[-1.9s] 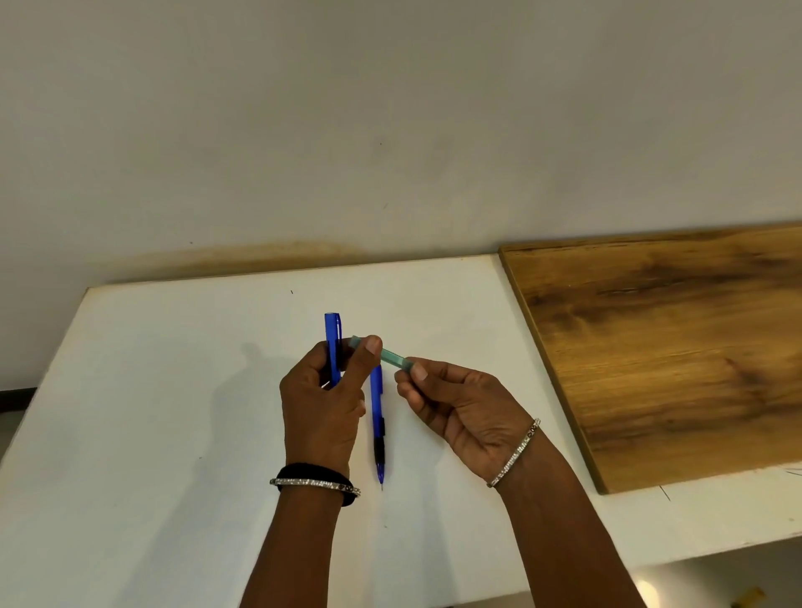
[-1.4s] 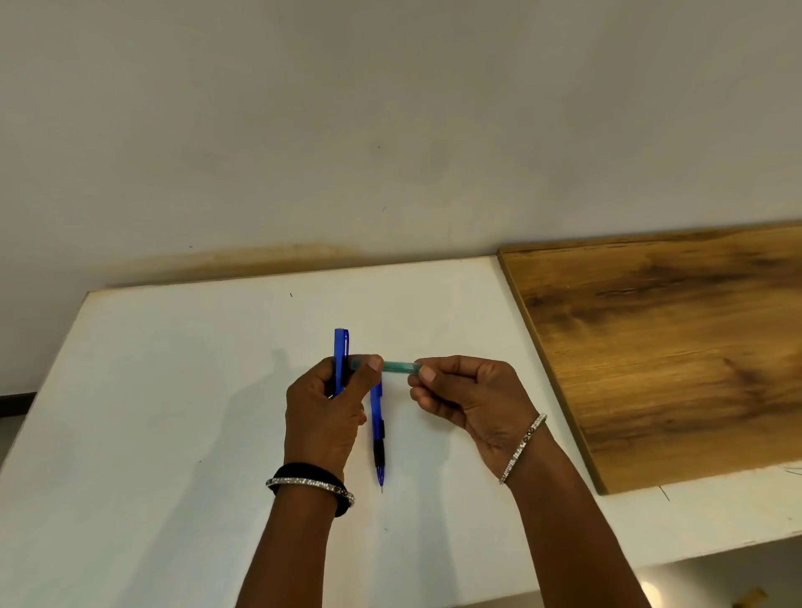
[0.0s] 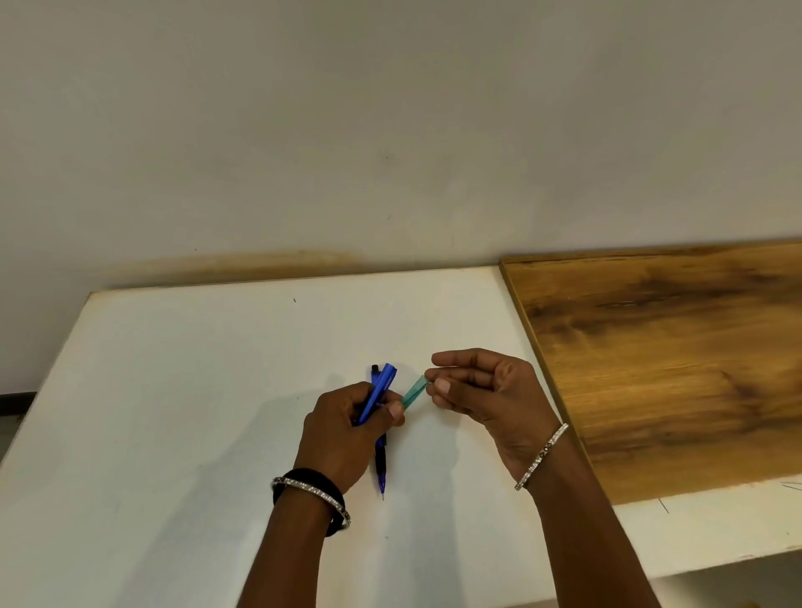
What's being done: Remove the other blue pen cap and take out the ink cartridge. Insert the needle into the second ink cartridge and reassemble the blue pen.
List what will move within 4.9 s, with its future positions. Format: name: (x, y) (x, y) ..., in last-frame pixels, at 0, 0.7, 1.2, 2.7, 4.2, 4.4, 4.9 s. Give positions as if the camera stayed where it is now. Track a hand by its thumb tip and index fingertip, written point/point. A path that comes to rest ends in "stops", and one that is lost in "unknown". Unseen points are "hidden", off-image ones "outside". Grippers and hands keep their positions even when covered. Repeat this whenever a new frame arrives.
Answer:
blue mechanical pencil: (368, 406) (367, 389) (358, 379) (373, 400) (404, 409) (408, 411) (409, 388)
translucent teal lead tube: (410, 396) (410, 386) (404, 382) (418, 390) (423, 408) (425, 412) (420, 421)
thin pencil lead: hidden hidden hidden hidden (474, 364) (473, 364) (475, 346)
left hand: (401, 399)/(401, 400) (402, 373)/(402, 371) (395, 365)/(391, 361) (407, 386)/(404, 388) (424, 399)/(407, 407) (426, 404)/(409, 416) (435, 371)/(434, 367)
right hand: (439, 387)/(436, 360) (435, 387)/(427, 375) (432, 392)/(424, 380) (449, 365)/(444, 365) (504, 342)/(496, 352) (502, 343)/(495, 353) (514, 324)/(498, 332)

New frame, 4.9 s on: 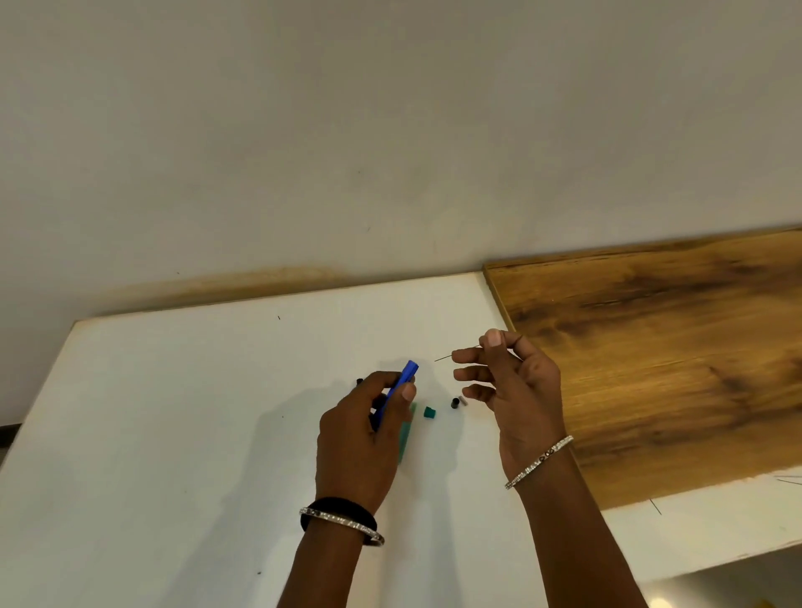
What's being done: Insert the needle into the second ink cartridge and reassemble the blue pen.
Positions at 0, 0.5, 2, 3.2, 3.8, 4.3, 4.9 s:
small black pencil cap: (455, 404) (455, 404) (455, 404) (455, 404) (455, 404) (455, 404) (426, 367)
tiny white eraser plug: (464, 401) (464, 401) (464, 401) (415, 375) (408, 375) (408, 367) (412, 374)
left hand: (411, 383)/(413, 378) (408, 389)/(408, 371) (398, 383)/(403, 370) (400, 393)/(395, 377) (398, 394)/(395, 381) (397, 387)/(399, 381) (403, 395)/(401, 384)
right hand: (490, 331)/(476, 340) (477, 329)/(465, 338) (464, 398)/(461, 384) (422, 372)/(417, 367) (422, 383)/(410, 369) (462, 391)/(459, 378) (428, 373)/(429, 353)

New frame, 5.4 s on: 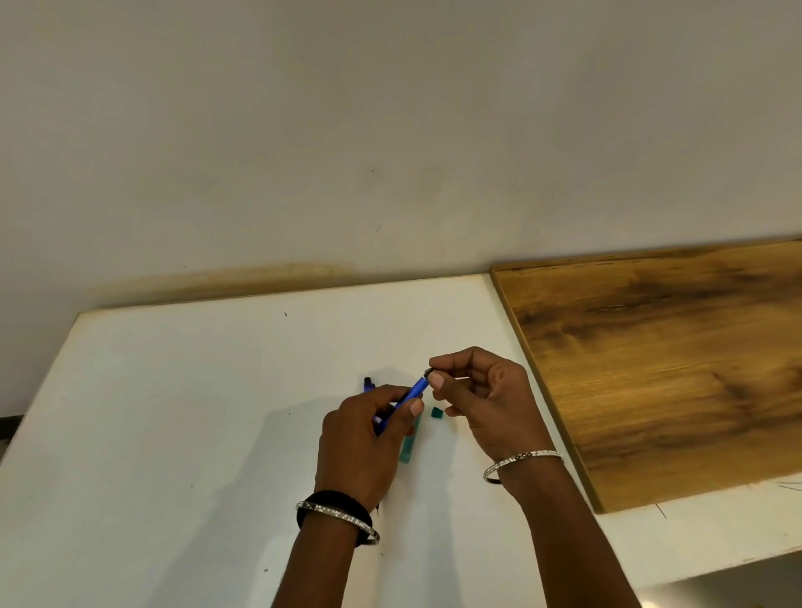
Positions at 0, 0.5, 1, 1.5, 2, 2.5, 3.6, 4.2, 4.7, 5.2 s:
blue mechanical pencil: (396, 406) (387, 402) (436, 388) (518, 408) (520, 405) (518, 404) (497, 379) (503, 379) (504, 380) (518, 378)
small black pencil cap: (430, 372) (416, 375) (498, 357) (585, 382) (590, 380) (587, 376) (566, 356) (574, 361) (576, 360) (597, 365)
left hand: (417, 398)/(416, 385) (407, 392)/(408, 384) (422, 406)/(429, 399) (449, 437)/(461, 431) (446, 430)/(457, 426) (450, 434)/(455, 431) (421, 404)/(434, 403) (423, 402)/(441, 403) (422, 402)/(441, 401) (419, 397)/(432, 401)
right hand: (433, 377)/(432, 364) (426, 390)/(416, 365) (503, 335)/(474, 351) (577, 361)/(564, 386) (569, 356)/(568, 366) (576, 351)/(560, 362) (557, 339)/(548, 372) (564, 345)/(563, 378) (559, 346)/(564, 379) (589, 345)/(575, 381)

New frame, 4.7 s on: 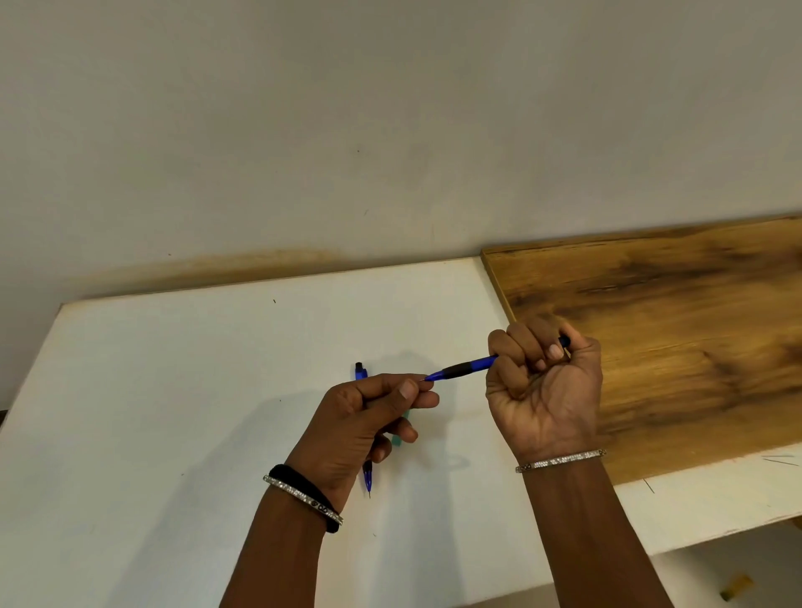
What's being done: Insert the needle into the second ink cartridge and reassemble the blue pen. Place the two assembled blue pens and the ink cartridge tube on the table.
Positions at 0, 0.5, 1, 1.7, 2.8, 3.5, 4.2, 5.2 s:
blue mechanical pencil: (494, 361) (508, 359) (514, 359) (510, 359) (516, 358) (465, 364) (387, 387) (362, 376)
small black pencil cap: (565, 340) (586, 343) (592, 349) (584, 347) (592, 350) (525, 318) (403, 321) (359, 366)
left hand: (412, 384)/(431, 383) (408, 380)/(422, 383) (407, 381)/(419, 377) (413, 380)/(430, 372) (412, 379)/(429, 370) (408, 369)/(420, 370) (390, 398)/(384, 403) (347, 405)/(331, 418)
right hand: (549, 326)/(553, 358) (578, 324)/(564, 360) (583, 331)/(567, 365) (576, 328)/(563, 361) (584, 331)/(573, 363) (533, 302)/(502, 325) (381, 347)/(387, 352) (390, 354)/(386, 353)

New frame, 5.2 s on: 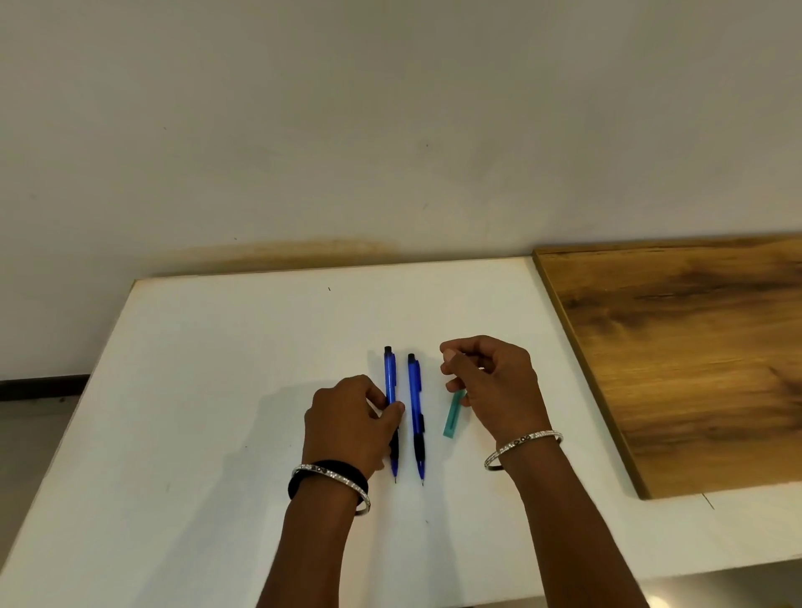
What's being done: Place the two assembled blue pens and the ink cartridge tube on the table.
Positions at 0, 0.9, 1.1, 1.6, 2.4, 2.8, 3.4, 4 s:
translucent teal lead tube: (454, 411) (454, 411) (454, 411) (458, 402) (491, 383) (496, 380) (489, 380) (481, 384)
small teal tube cap: (484, 393) (484, 393) (484, 393) (483, 391) (512, 356) (511, 359) (501, 362) (490, 366)
left hand: (403, 393)/(387, 405) (409, 403)/(391, 408) (406, 391)/(383, 403) (466, 395)/(446, 380) (495, 390)/(484, 394) (498, 390)/(489, 389) (487, 387)/(482, 389) (482, 391)/(476, 392)
right hand: (449, 347)/(446, 346) (462, 351)/(460, 347) (484, 353)/(485, 352) (469, 394)/(476, 377) (510, 349)/(509, 342) (513, 350)/(507, 344) (504, 345)/(497, 347) (493, 345)/(483, 349)

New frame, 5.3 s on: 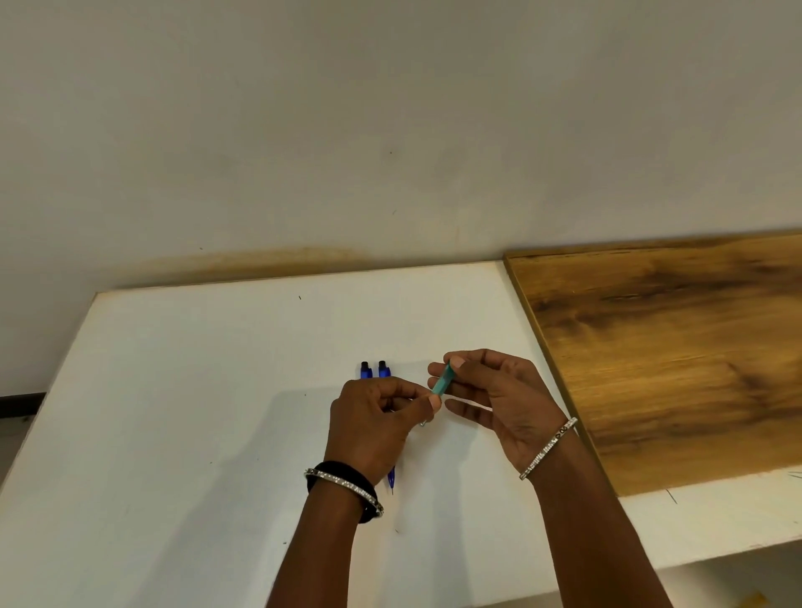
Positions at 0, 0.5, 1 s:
translucent teal lead tube: (440, 387) (433, 405) (420, 417)
small teal tube cap: (449, 371) (441, 376) (411, 388)
left hand: (437, 395)/(434, 394) (381, 369)/(387, 387) (366, 375)/(370, 382)
right hand: (453, 359)/(444, 360) (443, 381)/(436, 369) (424, 380)/(424, 377)

